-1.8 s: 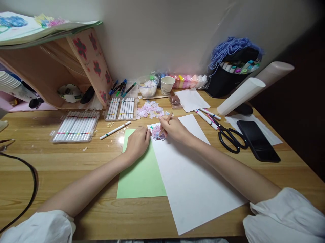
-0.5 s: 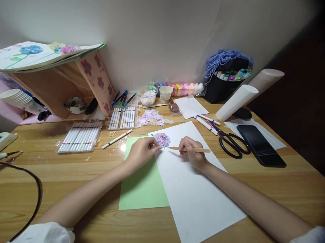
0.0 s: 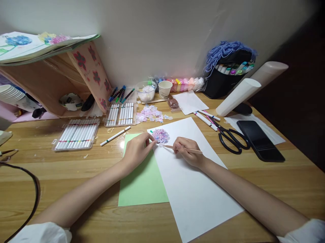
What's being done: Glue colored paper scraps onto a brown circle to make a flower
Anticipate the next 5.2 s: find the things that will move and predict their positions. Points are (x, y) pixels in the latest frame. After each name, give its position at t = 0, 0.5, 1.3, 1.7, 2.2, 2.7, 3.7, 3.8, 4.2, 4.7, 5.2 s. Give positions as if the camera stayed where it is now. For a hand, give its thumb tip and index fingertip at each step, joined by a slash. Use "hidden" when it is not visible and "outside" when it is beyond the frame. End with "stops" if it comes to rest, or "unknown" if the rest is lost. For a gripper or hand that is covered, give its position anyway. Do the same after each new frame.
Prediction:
wooden craft stick: (183, 149) (179, 148) (179, 146) (177, 145) (188, 139) (186, 137) (185, 139) (185, 139) (184, 143) (177, 144) (177, 142)
small pink paper scrap: hidden hidden hidden hidden hidden hidden (145, 120) (145, 120) (158, 142) (160, 142) hidden
left hand: (155, 142)/(153, 144) (159, 154)/(156, 155) (158, 154)/(155, 155) (158, 154)/(155, 155) (156, 139)/(153, 143) (157, 117)/(155, 119) (144, 119)/(143, 120) (144, 120)/(143, 120) (158, 142)/(156, 141) (158, 141)/(157, 141) (149, 132)/(148, 133)
right hand: (176, 143)/(176, 152) (172, 144)/(173, 152) (173, 137)/(174, 149) (170, 137)/(172, 148) (183, 128)/(180, 141) (183, 127)/(179, 139) (181, 129)/(177, 141) (181, 129)/(178, 141) (179, 134)/(176, 147) (171, 137)/(171, 148) (169, 134)/(171, 145)

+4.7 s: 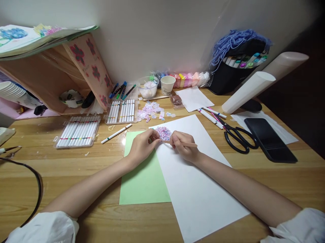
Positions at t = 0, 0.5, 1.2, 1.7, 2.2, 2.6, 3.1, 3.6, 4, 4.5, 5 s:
wooden craft stick: (180, 143) (180, 140) (187, 138) (187, 137) (187, 139) (188, 140) (185, 143) (183, 144) (182, 143) (183, 146) (180, 143)
small lilac paper scrap: hidden hidden hidden (147, 120) (152, 134) (156, 139) (162, 144) stops
left hand: (160, 140)/(158, 139) (151, 130)/(149, 131) (148, 124)/(146, 126) (146, 119)/(145, 122) (150, 135)/(152, 135) (154, 140)/(156, 140) (161, 145)/(159, 146) (161, 143)/(159, 144) (163, 140)/(158, 145) (162, 142)/(158, 145) (162, 143)/(156, 145)
right hand: (174, 136)/(174, 147) (172, 132)/(173, 144) (182, 128)/(179, 141) (184, 126)/(179, 139) (183, 128)/(179, 141) (183, 130)/(179, 143) (179, 134)/(177, 148) (178, 135)/(176, 148) (176, 135)/(176, 147) (178, 137)/(176, 149) (173, 135)/(175, 146)

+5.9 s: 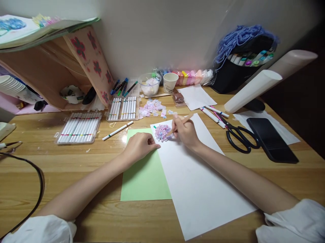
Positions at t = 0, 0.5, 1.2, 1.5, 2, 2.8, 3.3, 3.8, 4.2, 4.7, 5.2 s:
wooden craft stick: (180, 124) (195, 126) (196, 133) (185, 143) (182, 144) (183, 145) (183, 146) (180, 143) (171, 135) (186, 138) (187, 139)
small pastel paper scrap: hidden (145, 111) (154, 123) (162, 142) (162, 141) (163, 140) (163, 140) (163, 139) hidden hidden hidden
left hand: (160, 146)/(153, 148) (146, 112)/(145, 112) (152, 122)/(151, 124) (160, 143)/(158, 144) (159, 142)/(157, 144) (160, 138)/(158, 140) (160, 138)/(158, 138) (156, 132)/(156, 137) (153, 131)/(154, 138) (145, 114)/(143, 113) (146, 112)/(144, 113)
right hand: (174, 114)/(174, 130) (194, 116)/(189, 130) (193, 123)/(187, 137) (179, 136)/(179, 147) (175, 139)/(175, 147) (175, 140)/(175, 149) (174, 140)/(174, 148) (172, 139)/(173, 146) (169, 128)/(173, 140) (181, 129)/(179, 143) (182, 129)/(179, 143)

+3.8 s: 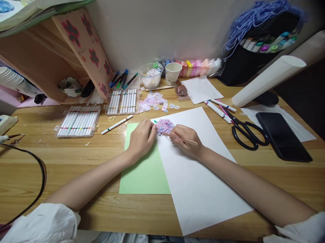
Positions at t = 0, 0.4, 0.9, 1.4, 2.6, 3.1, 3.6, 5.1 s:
wooden craft stick: (180, 138) (171, 129) (188, 133) (188, 134) (191, 137) (184, 137) (190, 141) (181, 139)
small pink-purple paper scrap: hidden hidden hidden (146, 104) (157, 132) (163, 139) (165, 136) hidden
left hand: (156, 127)/(155, 131) (153, 126)/(153, 132) (144, 108)/(143, 107) (146, 106)/(144, 107) (155, 129)/(153, 132) (159, 138)/(157, 140) (162, 134)/(159, 136) (158, 136)/(154, 143)
right hand: (172, 133)/(173, 142) (169, 123)/(173, 135) (182, 124)/(179, 138) (183, 124)/(180, 138) (185, 126)/(181, 140) (176, 129)/(176, 140) (183, 131)/(181, 143) (172, 131)/(175, 141)

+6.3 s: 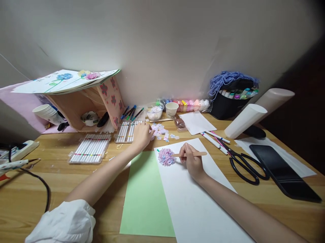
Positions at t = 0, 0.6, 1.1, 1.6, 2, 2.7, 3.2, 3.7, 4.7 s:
wooden craft stick: (189, 155) (189, 157) (189, 158) (190, 159) (185, 166) (184, 169) (189, 172) (187, 171) (183, 159)
small pink-purple paper scrap: hidden hidden (156, 126) (158, 137) (166, 167) (168, 168) (169, 165) stops
left hand: (153, 131)/(150, 131) (153, 126)/(153, 128) (157, 127)/(156, 128) (159, 138)/(158, 138) (166, 169)/(164, 166) (167, 168)/(165, 165) (168, 165)/(166, 162) (166, 166)/(164, 160) (163, 167)/(162, 164)
right hand: (186, 145)/(182, 157) (185, 147)/(182, 159) (185, 148)/(182, 161) (185, 149)/(182, 161) (179, 158)/(180, 170) (177, 162)/(180, 173) (182, 163)/(182, 174) (180, 163)/(182, 174) (176, 151)/(178, 164)

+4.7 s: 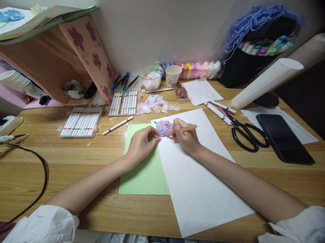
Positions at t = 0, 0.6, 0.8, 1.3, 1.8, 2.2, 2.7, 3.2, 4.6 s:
wooden craft stick: (181, 130) (183, 135) (197, 124) (196, 121) (195, 125) (183, 139) (188, 136) (184, 139) (189, 118)
small pink paper scrap: hidden hidden hidden (156, 109) (157, 116) (166, 139) (167, 135) (168, 136) hidden
left hand: (159, 139)/(158, 136) (158, 138)/(158, 137) (152, 125)/(152, 124) (156, 109)/(154, 110) (158, 117)/(155, 119) (164, 141)/(162, 143) (164, 136)/(162, 139) (164, 134)/(160, 138) (156, 131)/(153, 140)
right hand: (174, 122)/(175, 135) (177, 126)/(177, 139) (195, 114)/(187, 128) (195, 109)/(188, 124) (192, 114)/(186, 128) (175, 132)/(178, 142) (182, 128)/(181, 140) (174, 132)/(177, 142) (189, 106)/(183, 120)

